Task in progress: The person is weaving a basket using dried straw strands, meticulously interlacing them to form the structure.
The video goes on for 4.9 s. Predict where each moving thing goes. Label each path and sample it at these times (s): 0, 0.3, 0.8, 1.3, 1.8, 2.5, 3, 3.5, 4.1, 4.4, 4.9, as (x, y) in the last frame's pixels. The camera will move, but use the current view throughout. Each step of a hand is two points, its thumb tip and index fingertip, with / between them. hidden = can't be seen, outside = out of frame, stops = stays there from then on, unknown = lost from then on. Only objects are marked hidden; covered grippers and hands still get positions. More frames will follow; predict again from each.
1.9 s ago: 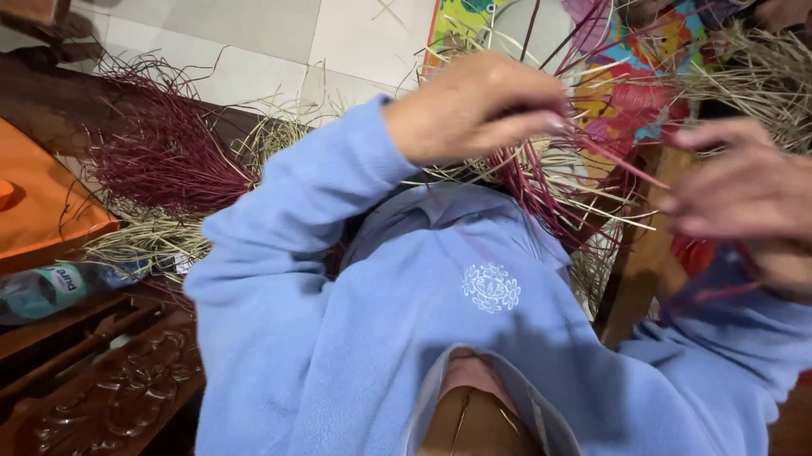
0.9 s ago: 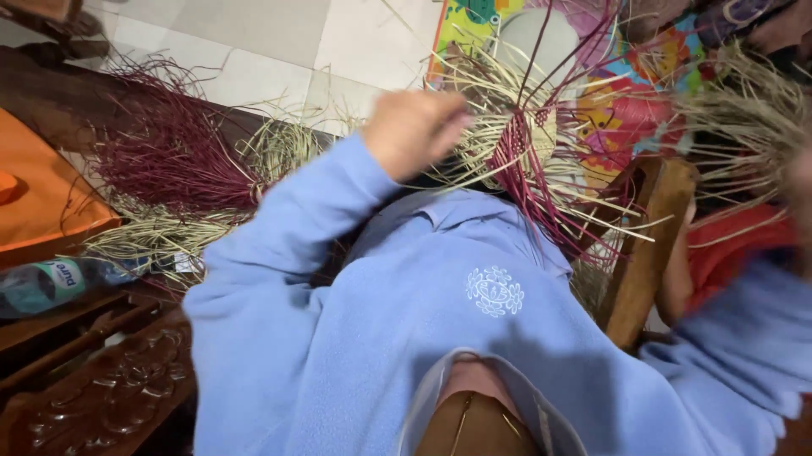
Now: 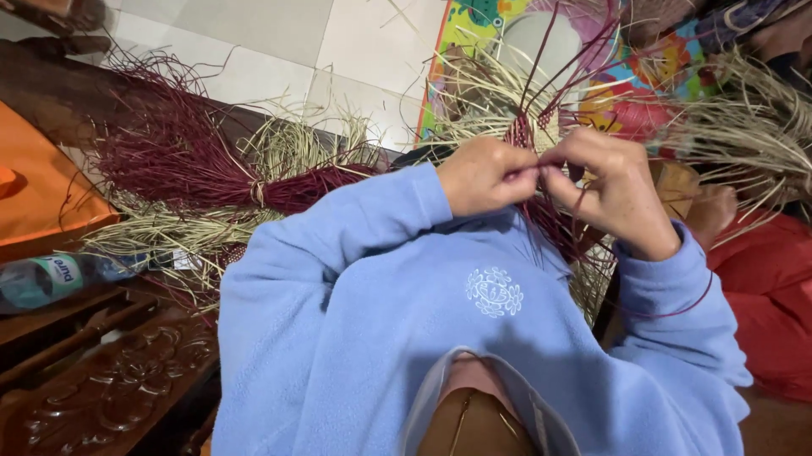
single maroon straw strand: (540, 166) (545, 147) (551, 126) (550, 117) (582, 114) (548, 162) (538, 159) (537, 148) (528, 117) stops
left hand: (533, 179)/(517, 185) (514, 169)/(493, 178) (450, 158)/(434, 175) (390, 136)/(371, 157) (397, 114)/(392, 121) (517, 177)/(511, 179) (533, 170)/(522, 164) (516, 167)/(497, 170) (395, 128)/(386, 139) (340, 104)/(335, 117) (321, 98)/(316, 113)
right hand: (546, 167)/(544, 165) (574, 135)/(569, 140) (644, 107)/(642, 109) (700, 111)/(697, 108) (774, 134)/(753, 131) (569, 175)/(569, 151) (544, 166)/(542, 161) (560, 146)/(563, 139) (654, 116)/(650, 118) (715, 125)/(710, 123) (804, 130)/(803, 118)

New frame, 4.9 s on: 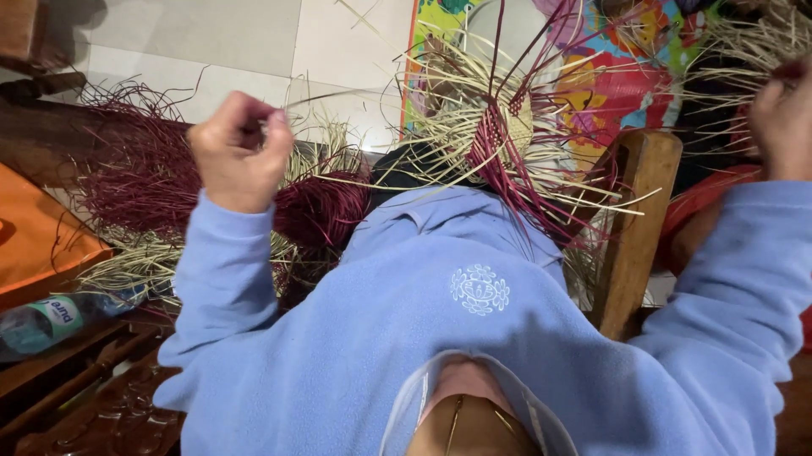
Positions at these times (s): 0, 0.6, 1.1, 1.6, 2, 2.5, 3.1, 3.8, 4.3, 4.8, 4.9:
partly woven straw basket: (504, 129) (504, 129) (504, 129) (493, 132) (488, 136) (512, 123) (513, 135) (511, 135) (485, 140) (493, 140) (494, 140)
single maroon straw strand: (495, 99) (479, 110) (492, 106) (494, 107) (486, 118) (461, 103) (454, 112) (447, 110) (453, 153) hidden hidden
left hand: (280, 111)/(277, 127) (442, 114)/(441, 118) (463, 99)/(456, 102) (481, 113)/(476, 114) (464, 126)/(459, 126) (385, 120)/(373, 127) (367, 118)/(362, 124) (351, 108)/(353, 118) (470, 131)/(456, 125) (496, 134)/(496, 129) (496, 126)/(478, 129)
right hand: (781, 83)/(779, 71) (511, 114)/(510, 106) (523, 110)/(527, 110) (510, 110)/(508, 77) (505, 119)/(515, 119) (538, 94)/(546, 85) (541, 111)/(543, 107) (535, 113)/(538, 108) (504, 120)/(514, 120) stops

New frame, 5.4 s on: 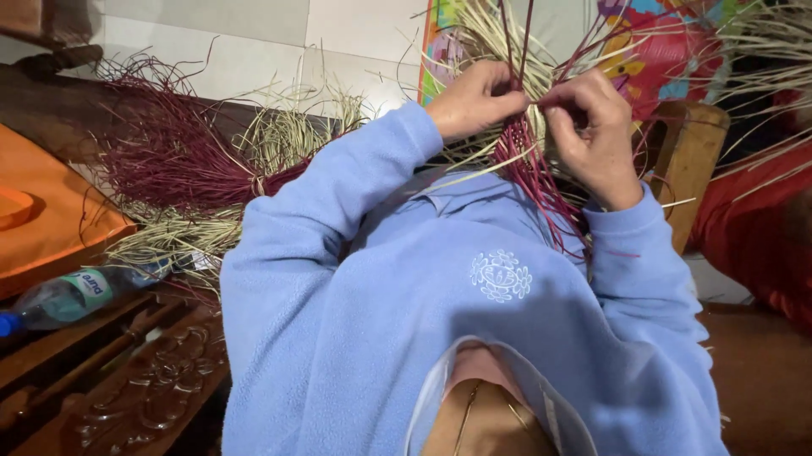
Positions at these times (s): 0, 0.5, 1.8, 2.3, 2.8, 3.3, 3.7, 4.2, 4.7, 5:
partly woven straw basket: (527, 127) (529, 133) (558, 88) (553, 98) (537, 99) (536, 95) (527, 93) (522, 90) (528, 96) (543, 126)
left hand: (525, 101)/(521, 104) (534, 107)/(514, 115) (544, 76)/(531, 84) (537, 91)/(532, 103) (532, 95)/(523, 98) (527, 76)/(525, 87) (507, 69)/(500, 85) (498, 69)/(474, 95) (515, 83)/(499, 99) (539, 126)/(519, 123)
right hand: (555, 106)/(545, 106) (553, 116)/(547, 109) (529, 129)/(545, 141) (512, 136)/(517, 122) (486, 137)/(493, 127) (610, 170)/(599, 184) (646, 208)/(636, 217) (649, 240)/(635, 241) (720, 231)/(713, 235) (553, 163)/(585, 147)

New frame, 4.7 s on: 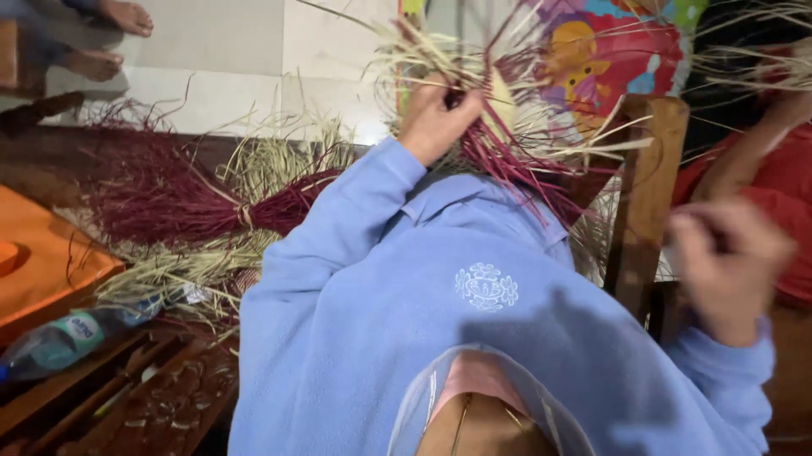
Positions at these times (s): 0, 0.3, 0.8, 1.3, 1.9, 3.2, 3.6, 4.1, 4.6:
partly woven straw basket: (490, 104) (507, 130) (507, 121) (505, 119) (501, 125) (499, 130) stops
left hand: (475, 93)/(463, 108) (502, 130)/(484, 130) (514, 102)/(512, 114) (509, 112)/(493, 127) (507, 111)/(503, 125) (500, 125)/(503, 128) (496, 125)/(487, 134) (495, 128)/(480, 140) (500, 132)/(493, 140)
right hand: (683, 214)/(677, 219) (516, 164)/(545, 147) (512, 161)/(522, 146) (498, 142)/(511, 152) (509, 128)/(518, 123) (500, 138)/(516, 133) (504, 140)/(516, 143) (509, 151)/(512, 150) (515, 106)/(524, 105)

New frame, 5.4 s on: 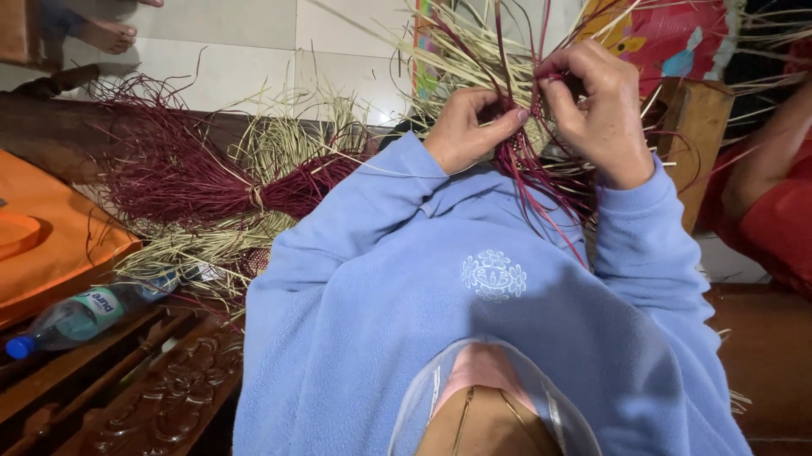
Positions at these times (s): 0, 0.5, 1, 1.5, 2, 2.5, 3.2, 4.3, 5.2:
left hand: (526, 112)/(524, 116) (527, 111)/(522, 119) (526, 116)/(511, 127) (527, 118)/(513, 126) (526, 119)/(518, 120) (522, 122)/(517, 116) (528, 117)/(524, 120) (524, 104)/(514, 119) (522, 114)/(515, 111)

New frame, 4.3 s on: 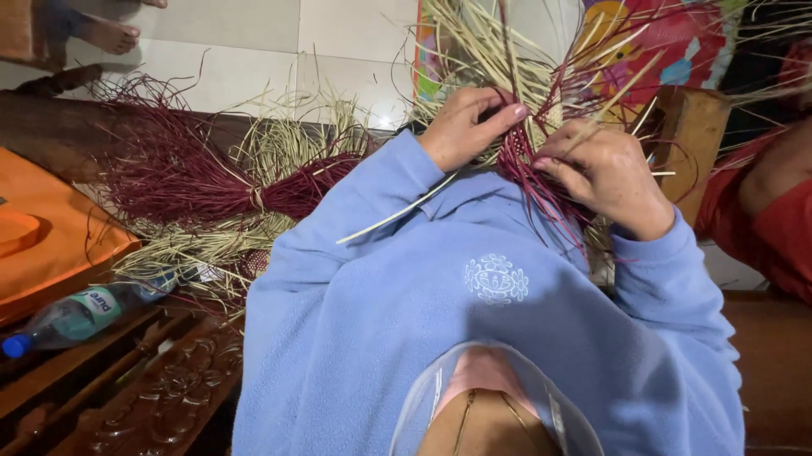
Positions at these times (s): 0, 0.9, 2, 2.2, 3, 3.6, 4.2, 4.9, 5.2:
left hand: (526, 109)/(515, 124) (524, 119)/(516, 117) (524, 116)/(522, 126) (534, 119)/(525, 125) (535, 121)/(531, 127) (532, 119)/(526, 125) (526, 128)/(520, 132) (527, 122)/(528, 129) (528, 122)/(521, 136)
right hand: (535, 164)/(542, 156) (523, 197)/(525, 108) (536, 139)/(536, 139) (535, 138)/(533, 140) (577, 199)/(577, 194) (685, 196)/(664, 171) (538, 134)/(545, 125) (546, 142)/(547, 126) (548, 139)/(555, 128)

